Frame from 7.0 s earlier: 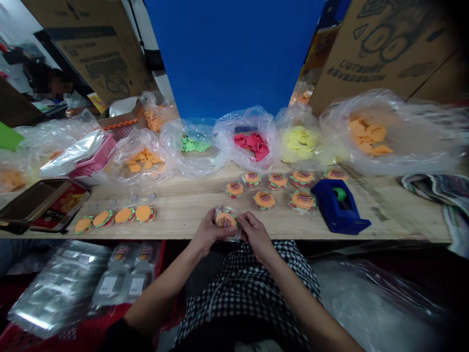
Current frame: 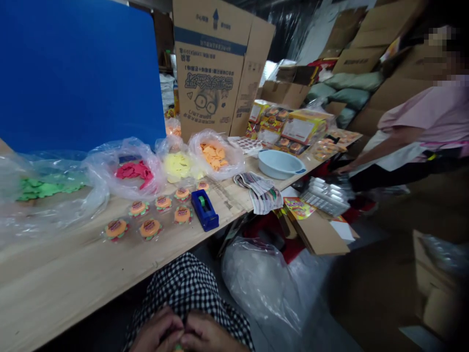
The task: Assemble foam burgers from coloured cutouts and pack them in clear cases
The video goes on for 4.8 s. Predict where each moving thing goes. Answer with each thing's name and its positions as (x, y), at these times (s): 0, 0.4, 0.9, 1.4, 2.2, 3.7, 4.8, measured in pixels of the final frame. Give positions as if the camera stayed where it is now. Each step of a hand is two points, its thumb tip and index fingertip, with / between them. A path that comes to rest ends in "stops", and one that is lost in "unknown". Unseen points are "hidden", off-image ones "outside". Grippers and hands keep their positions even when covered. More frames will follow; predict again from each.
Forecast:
foam burger in clear case: (178, 347) outside outside outside outside (122, 282) (127, 264)
right hand: (183, 344)/(191, 343) (179, 342)/(186, 350) (172, 338)/(177, 348) outside outside unknown

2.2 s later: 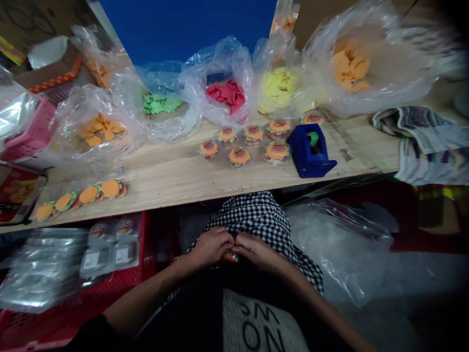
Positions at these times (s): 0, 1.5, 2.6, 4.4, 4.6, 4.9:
foam burger in clear case: (231, 254) (222, 186) (227, 173) (176, 155) stops
left hand: (233, 246)/(233, 249) (225, 188)/(222, 179) (226, 175)/(227, 171) (173, 152)/(173, 155) (152, 157)/(150, 154) (109, 171)/(107, 163)

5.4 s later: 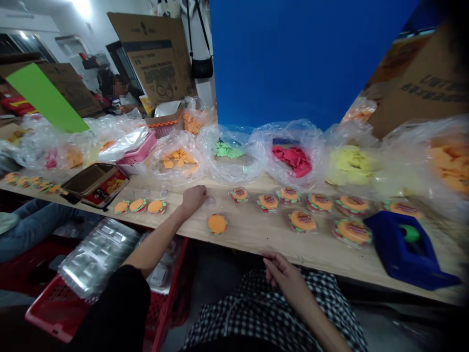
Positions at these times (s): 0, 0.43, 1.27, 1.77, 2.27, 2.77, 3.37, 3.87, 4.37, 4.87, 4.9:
foam burger in clear case: (217, 223) (257, 237) (260, 239) (280, 253) (297, 270) (295, 234) (315, 265) (319, 333) (323, 346) (321, 351) (320, 351)
left hand: (207, 196)/(204, 195) (239, 208)/(238, 207) unknown
right hand: (265, 259)/(262, 256) (265, 246)/(268, 237) (279, 244)/(273, 238) (302, 249)/(301, 261) (306, 253)/(303, 263) (321, 250)/(320, 264) (343, 255)/(341, 265) (341, 331)/(353, 346) (345, 351)/outside (337, 345)/outside (337, 346)/outside

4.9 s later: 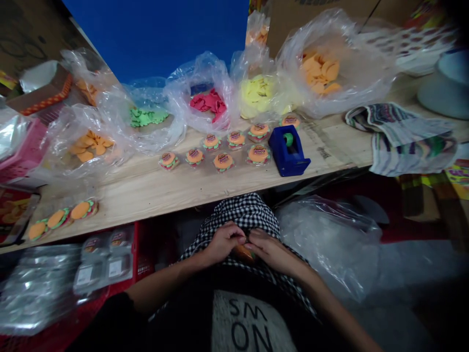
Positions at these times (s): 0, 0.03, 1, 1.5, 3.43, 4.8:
foam burger in clear case: (244, 251) (244, 251) (240, 246) (241, 249) (208, 191) (185, 181)
left hand: (245, 239)/(245, 242) (245, 239)/(245, 242) (236, 233)/(236, 237) (248, 237)/(249, 241) (205, 190)/(202, 184) (177, 183)/(173, 183)
right hand: (246, 244)/(249, 251) (246, 244)/(249, 252) (250, 241)/(255, 246) (249, 242)/(252, 248) (301, 164)/(300, 169) (211, 186)/(213, 192)

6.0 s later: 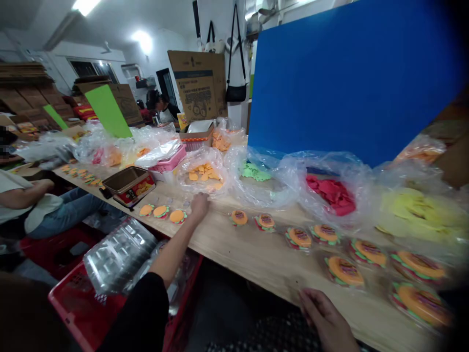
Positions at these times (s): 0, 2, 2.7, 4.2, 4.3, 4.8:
foam burger in clear case: (178, 216) (285, 277) (290, 277) (318, 306) (325, 318) (324, 321)
left hand: (213, 204)/(212, 200) (280, 251)/(280, 248) (298, 275)/(286, 251) (354, 348)/(331, 301) outside/(337, 307) outside/(342, 319)
right hand: (298, 292)/(296, 296) (303, 287)/(303, 273) (294, 291)/(293, 270) (341, 305)/(347, 322) (337, 306)/(345, 323) (333, 309)/(337, 325)

